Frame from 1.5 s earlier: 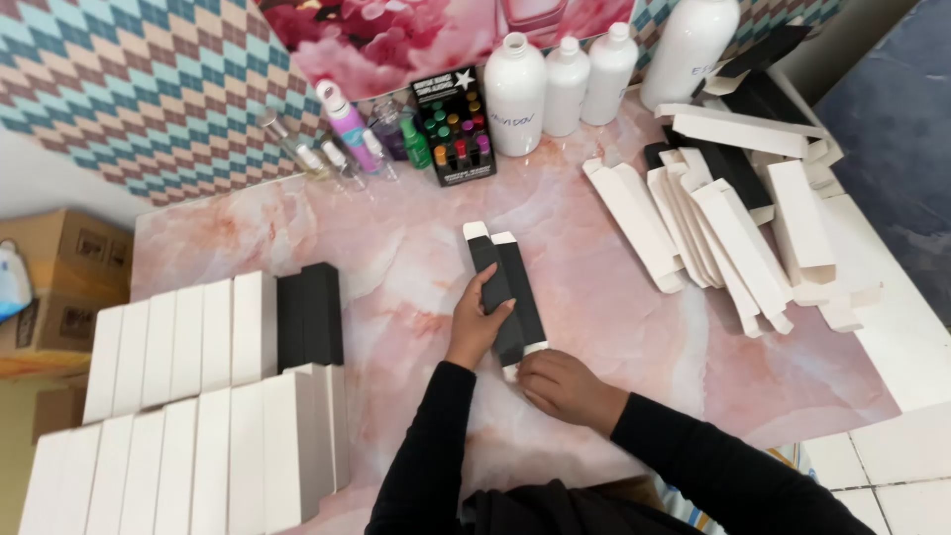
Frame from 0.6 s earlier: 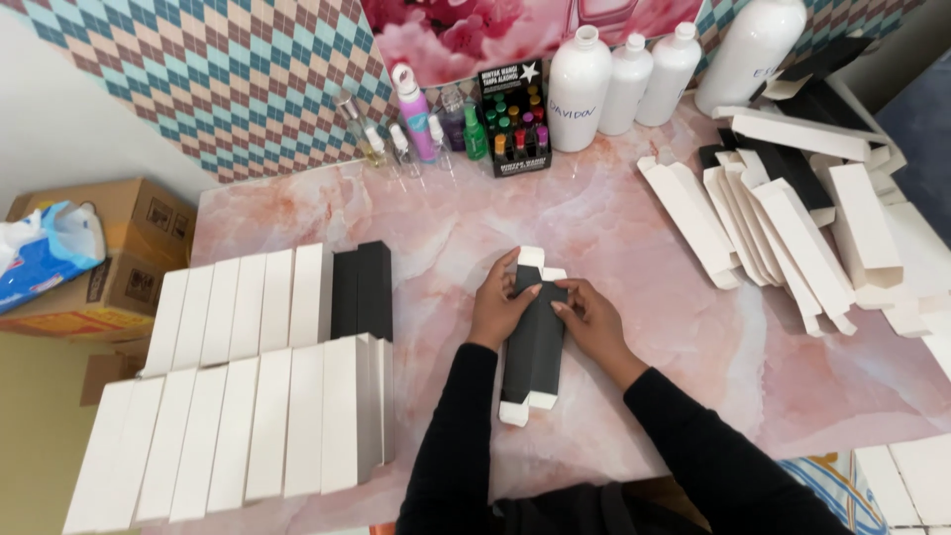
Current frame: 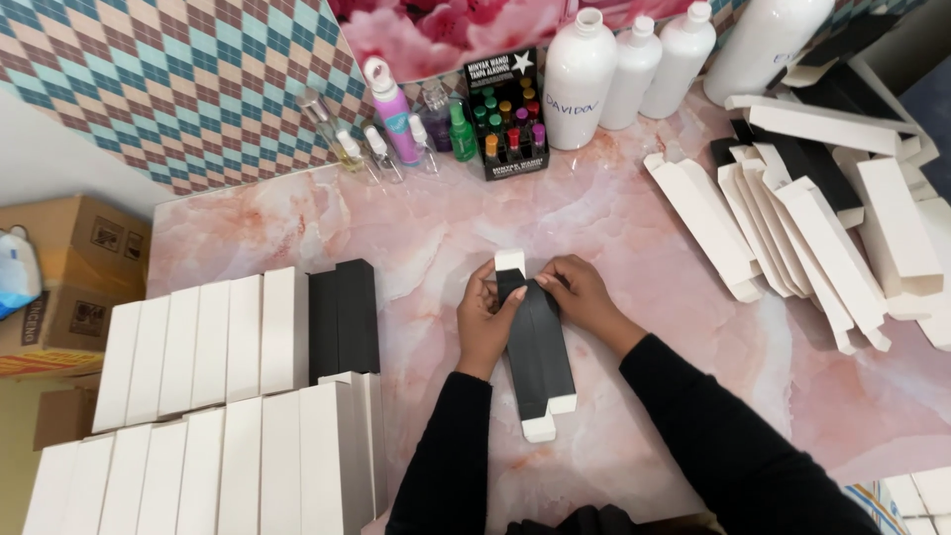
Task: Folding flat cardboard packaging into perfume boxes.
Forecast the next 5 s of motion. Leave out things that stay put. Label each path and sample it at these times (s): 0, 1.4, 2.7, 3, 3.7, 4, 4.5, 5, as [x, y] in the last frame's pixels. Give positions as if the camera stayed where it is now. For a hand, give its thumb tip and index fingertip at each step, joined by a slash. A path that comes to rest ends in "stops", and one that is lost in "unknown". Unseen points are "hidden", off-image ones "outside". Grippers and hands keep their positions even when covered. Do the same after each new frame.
black cardboard perfume box: [535, 346] [547, 343] [533, 346] [537, 345] [534, 336] [534, 339] [527, 344] [507, 265]
left hand: [520, 291]/[494, 259] [527, 287]/[509, 287] [516, 278]/[516, 279] [517, 280]/[518, 280] [526, 285]/[521, 276] [524, 286]/[523, 280] [526, 294]/[520, 272] [503, 276]/[487, 263]
right hand: [538, 276]/[543, 284] [542, 259]/[550, 282] [531, 281]/[530, 284] [535, 278]/[535, 282] [538, 269]/[537, 276] [537, 271]/[537, 277] [534, 281]/[540, 289] [571, 240]/[580, 251]

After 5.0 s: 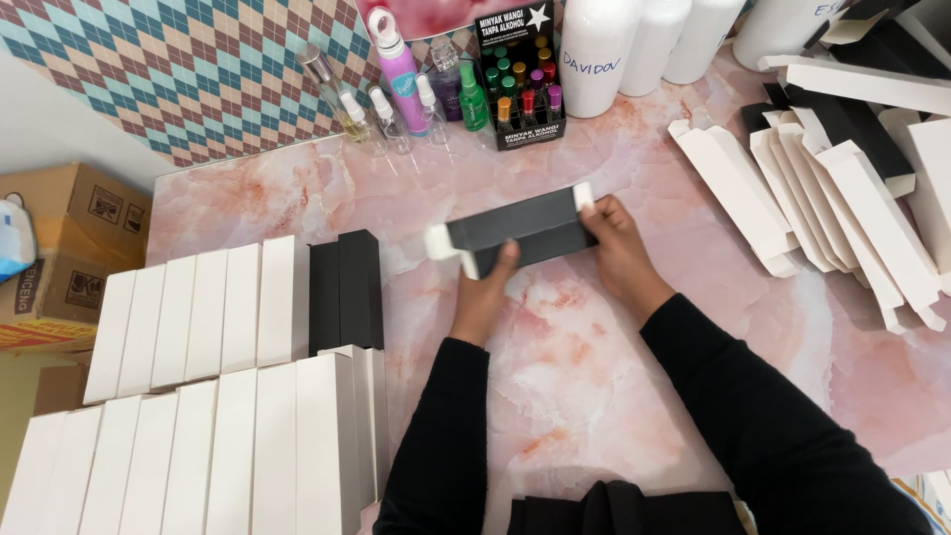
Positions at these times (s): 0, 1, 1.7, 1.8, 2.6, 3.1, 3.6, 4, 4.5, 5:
black cardboard perfume box: [519, 233] [538, 291] [541, 298] [541, 297] [538, 306] [538, 306] [542, 304] stops
left hand: [514, 243]/[497, 232] [535, 258]/[527, 252] [540, 263]/[533, 254] [538, 260]/[531, 251] [531, 254]/[526, 247] [536, 248]/[525, 253] [531, 242]/[522, 251] [523, 248]/[488, 210] [521, 241]/[521, 237] [514, 243]/[510, 244]
right hand: [588, 206]/[597, 219] [555, 233]/[563, 254] [558, 227]/[560, 236] [557, 227]/[559, 229] [546, 248]/[546, 223] [545, 246]/[547, 247] [545, 247]/[552, 256] [543, 250]/[547, 248] [544, 250]/[548, 247] [546, 248]/[556, 253]

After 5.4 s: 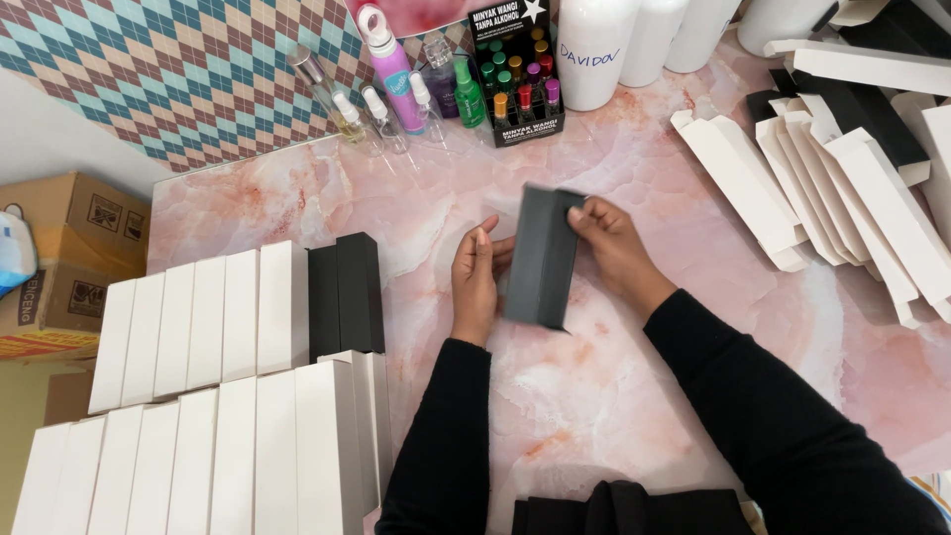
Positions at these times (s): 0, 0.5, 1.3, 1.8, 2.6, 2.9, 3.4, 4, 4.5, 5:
black cardboard perfume box: [542, 259] [565, 203] [561, 181] [538, 292] [545, 301] [548, 306] [549, 287] [547, 269] [536, 278] [531, 253]
left hand: [479, 232]/[496, 219] [541, 259]/[520, 226] [444, 240]/[500, 221] [538, 265]/[524, 242] [548, 272]/[521, 237] [544, 258]/[537, 247] [506, 238]/[509, 221] [524, 248]/[507, 214] [530, 256]/[526, 248] [542, 263]/[534, 247]
right hand: [573, 210]/[581, 222] [608, 187]/[617, 183] [580, 204]/[590, 222] [554, 243]/[551, 207] [546, 238]/[547, 236] [552, 236]/[553, 240] [536, 261]/[542, 249] [558, 227]/[540, 222] [550, 233]/[558, 255] [552, 231]/[569, 256]

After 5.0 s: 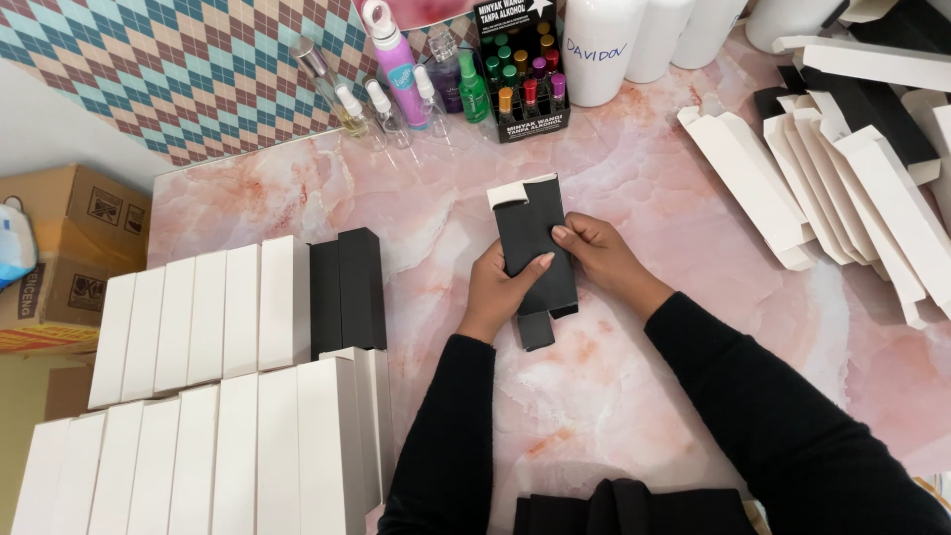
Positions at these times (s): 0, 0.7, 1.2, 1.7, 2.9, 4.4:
black cardboard perfume box: [535, 250] [513, 226] [518, 249] [529, 281] [546, 321] [531, 240]
left hand: [546, 260]/[538, 244] [522, 247]/[514, 230] [519, 244]/[516, 233] [526, 245]/[495, 211] [537, 252]/[539, 238] [526, 241]/[495, 205]
right hand: [556, 228]/[573, 253] [547, 242]/[564, 265] [545, 249]/[560, 270] [544, 245]/[561, 265] [539, 251]/[537, 246] [566, 220]/[550, 235]

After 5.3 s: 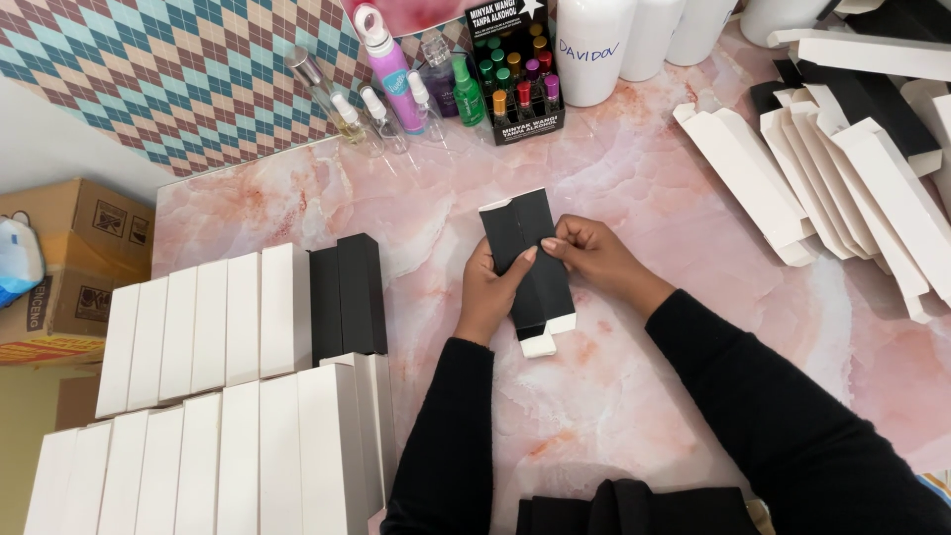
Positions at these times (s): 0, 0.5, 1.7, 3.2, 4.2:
black cardboard perfume box: [528, 260] [505, 251] [533, 286] [547, 252] [538, 265]
left hand: [528, 256]/[519, 236] [498, 237]/[492, 225] [526, 247]/[516, 243] [531, 250]/[494, 214] [532, 246]/[528, 245]
right hand: [545, 241]/[559, 255] [533, 269]/[558, 280] [541, 252]/[545, 210] [565, 217]/[552, 230] [557, 228]/[546, 240]

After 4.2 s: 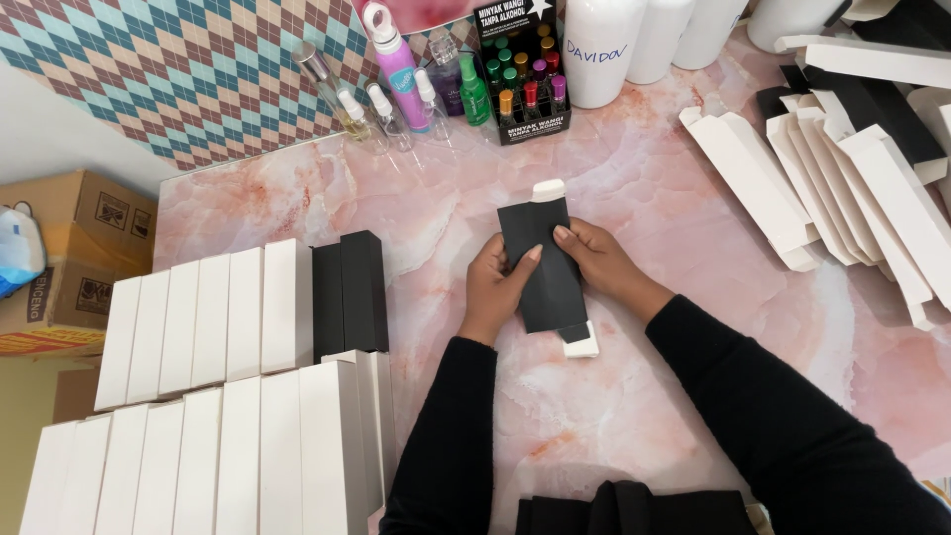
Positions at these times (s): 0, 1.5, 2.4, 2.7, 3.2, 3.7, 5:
black cardboard perfume box: [542, 266] [542, 224] [549, 268] [543, 281] [546, 299] [541, 286] [542, 266]
left hand: [536, 247]/[533, 245] [503, 252]/[524, 242] [548, 271]/[547, 250] [541, 260]/[508, 207] [551, 265]/[535, 246] [537, 253]/[487, 211] [577, 287]/[527, 261]
right hand: [561, 229]/[550, 241] [567, 230]/[550, 208] [571, 223]/[571, 186] [558, 240]/[560, 224] [551, 240]/[547, 223] [565, 226]/[553, 223] [550, 290]/[559, 244]

